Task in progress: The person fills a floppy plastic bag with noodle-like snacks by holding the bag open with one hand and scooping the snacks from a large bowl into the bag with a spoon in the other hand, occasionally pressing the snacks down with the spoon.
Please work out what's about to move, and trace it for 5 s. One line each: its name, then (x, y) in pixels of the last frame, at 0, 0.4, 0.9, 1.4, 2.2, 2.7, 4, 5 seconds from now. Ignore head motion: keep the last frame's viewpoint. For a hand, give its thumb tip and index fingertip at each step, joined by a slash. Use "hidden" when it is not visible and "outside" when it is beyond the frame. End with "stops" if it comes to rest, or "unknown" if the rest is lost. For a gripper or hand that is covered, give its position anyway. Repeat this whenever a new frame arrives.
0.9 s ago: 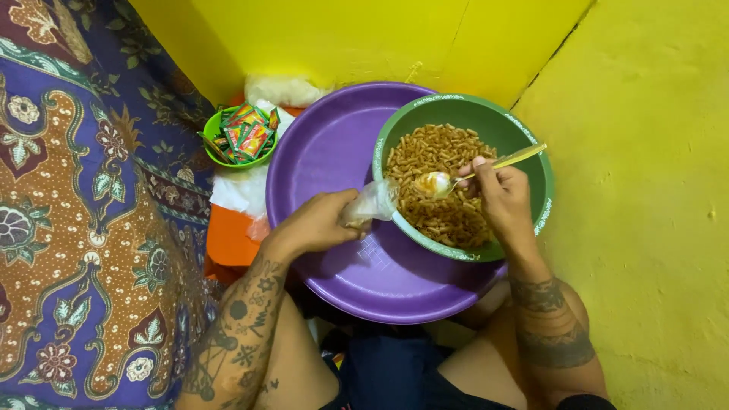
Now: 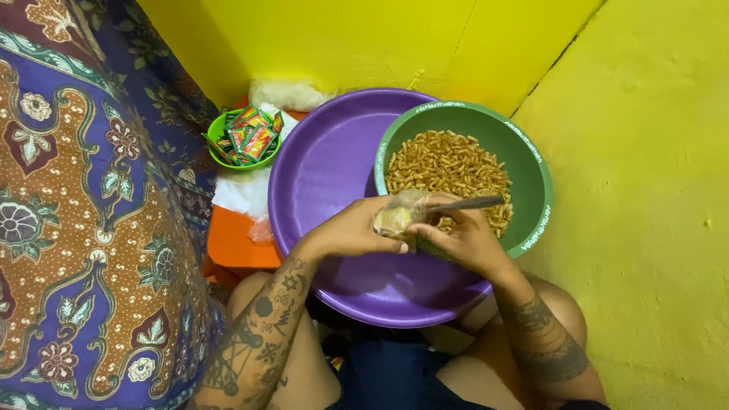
clear plastic bag: (395, 219) (402, 235) (400, 223) (401, 192) (415, 223) (396, 175) (404, 189) (404, 194)
metal spoon: (444, 207) (472, 220) (465, 225) (503, 195) (489, 196) (523, 172) (449, 208) (447, 206)
left hand: (404, 255)/(410, 214) (399, 271)/(407, 240) (394, 254)/(401, 224) (397, 229)/(390, 207) (395, 263)/(407, 234) (388, 213)/(377, 192) (390, 215)/(389, 192) (391, 215)/(393, 190)
right hand: (414, 229)/(416, 206) (438, 221)/(432, 215) (427, 219)/(425, 215) (485, 172)/(460, 169) (472, 175)/(450, 166) (542, 164)/(510, 156) (433, 214)/(439, 199) (428, 207)/(429, 202)

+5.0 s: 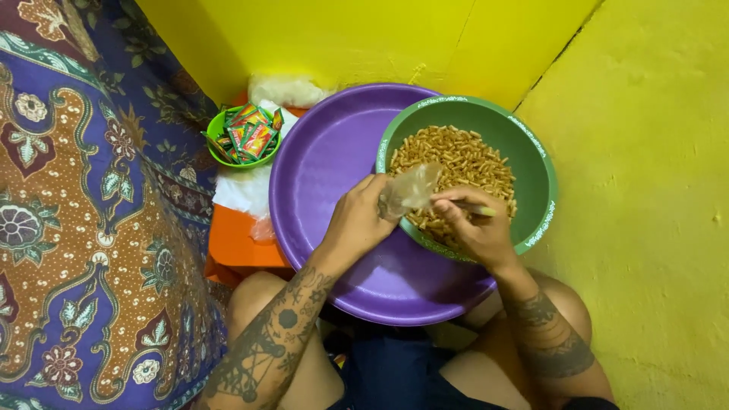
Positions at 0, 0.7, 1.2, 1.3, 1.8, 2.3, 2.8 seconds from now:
metal spoon: (451, 203) (471, 191) (468, 193) (450, 204) (448, 204) (455, 200) (464, 198)
right hand: (433, 204)/(433, 199) (466, 184)/(457, 186) (460, 190)/(453, 188) (437, 204)/(433, 197) (436, 203)/(433, 197) (441, 197)/(439, 193) (451, 193)/(446, 193)

